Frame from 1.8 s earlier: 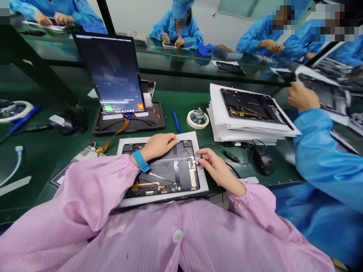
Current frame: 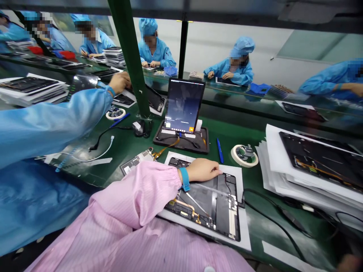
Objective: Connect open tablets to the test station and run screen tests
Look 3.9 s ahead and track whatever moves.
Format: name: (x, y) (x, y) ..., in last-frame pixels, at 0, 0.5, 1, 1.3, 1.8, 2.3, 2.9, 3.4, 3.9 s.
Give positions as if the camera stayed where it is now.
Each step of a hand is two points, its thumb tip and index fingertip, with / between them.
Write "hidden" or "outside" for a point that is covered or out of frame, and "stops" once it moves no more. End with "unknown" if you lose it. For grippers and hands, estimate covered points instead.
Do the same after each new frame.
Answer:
blue pen: (220, 150) (220, 150) (220, 150) (282, 182) (267, 199) (266, 197) (214, 148) stops
orange flex test cable: hidden hidden (169, 171) (169, 171) hidden hidden hidden hidden (180, 160)
left hand: (222, 173)/(216, 173) (222, 174)/(218, 173) (164, 125)/(162, 121) (170, 127)/(162, 119) (189, 183)/(182, 181) (182, 180)/(181, 184) (185, 174)/(184, 177) (186, 170)/(185, 174) (186, 163)/(185, 164)

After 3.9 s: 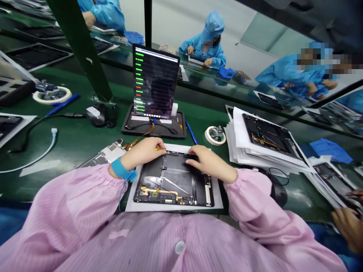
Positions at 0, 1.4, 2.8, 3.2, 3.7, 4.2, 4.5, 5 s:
open tablet chassis on white sheet: (175, 179) (175, 179) (176, 177) (195, 130) (186, 105) (182, 93) stops
open tablet chassis on white sheet: hidden (227, 112) (227, 112) (227, 112) (227, 112) (227, 112) (214, 106) (204, 100)
orange flex test cable: (158, 148) (159, 147) (151, 125) (129, 139) hidden hidden hidden hidden
left hand: (165, 150)/(164, 151) (166, 149)/(163, 151) (156, 122)/(156, 129) (131, 103)/(142, 113) (162, 137)/(161, 136) (162, 141)/(163, 133) stops
right hand: (188, 159)/(191, 155) (216, 136)/(216, 126) (181, 151)/(183, 150) (216, 120)/(214, 121) unknown

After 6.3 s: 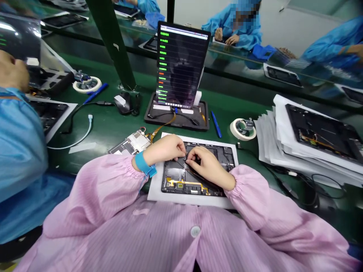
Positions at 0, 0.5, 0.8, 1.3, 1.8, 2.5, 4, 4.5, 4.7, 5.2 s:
black charging cable: hidden hidden hidden hidden hidden (249, 174) (249, 184) (252, 182) (253, 183) (249, 184)
left hand: (182, 154)/(185, 157) (181, 158)/(184, 161) (183, 159)/(185, 161) (186, 159)/(186, 159) (181, 103)/(180, 82) (217, 149)/(213, 145) (228, 152)/(220, 151) (224, 153)/(215, 152) stops
right hand: (188, 161)/(190, 162) (188, 161)/(190, 162) (188, 160)/(190, 161) (189, 159)/(191, 160) (191, 156)/(191, 159) (265, 176)/(264, 178) (247, 186)/(240, 182) (256, 185)/(253, 178) (257, 187)/(249, 183) (250, 185)/(242, 180)

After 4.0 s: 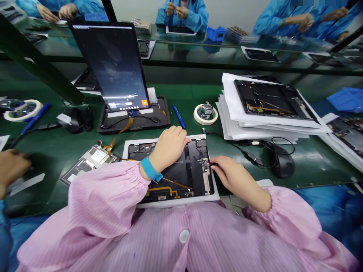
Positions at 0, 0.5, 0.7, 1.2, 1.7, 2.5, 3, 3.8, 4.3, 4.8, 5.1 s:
left hand: (189, 140)/(183, 140) (188, 141)/(182, 143) (188, 141)/(182, 143) (187, 141)/(181, 143) (120, 97)/(117, 85) (106, 100)/(101, 90) (102, 81)/(99, 80) (121, 73)/(115, 63) (144, 102)/(139, 86) (137, 96)/(129, 79) (182, 134)/(180, 135)
right hand: (213, 166)/(207, 164) (221, 162)/(218, 157) (221, 165)/(215, 163) (215, 165)/(209, 162) (212, 164)/(209, 160) (212, 163)/(210, 157) (212, 163)/(210, 158) (211, 164)/(207, 156) (211, 164)/(206, 162) (210, 163)/(206, 160) (213, 164)/(208, 163)

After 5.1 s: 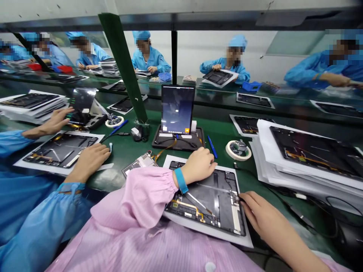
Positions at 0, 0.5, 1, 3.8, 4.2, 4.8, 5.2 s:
black USB adapter cable: (235, 165) (235, 165) (244, 189) (241, 200) (241, 200) (241, 200) (245, 197)
left hand: (216, 164)/(213, 164) (215, 168)/(210, 171) (215, 169)/(209, 172) (221, 170)/(211, 171) (219, 170)/(211, 171) stops
right hand: (245, 203)/(239, 200) (245, 185)/(248, 189) (252, 188)/(250, 183) unknown

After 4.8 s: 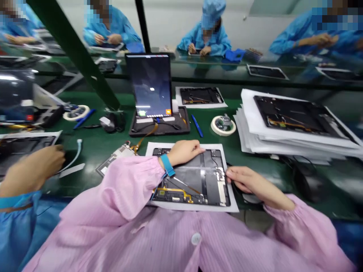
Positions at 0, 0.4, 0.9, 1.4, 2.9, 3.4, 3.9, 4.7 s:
left hand: (205, 150)/(197, 152) (204, 150)/(196, 153) (204, 150)/(196, 153) (205, 150)/(196, 153) (207, 148)/(197, 151) (206, 149)/(198, 151) (206, 150)/(198, 152) (162, 111)/(162, 112)
right hand: (232, 170)/(235, 181) (238, 172)/(233, 171) (230, 171)/(226, 166) (228, 170)/(223, 163) unknown

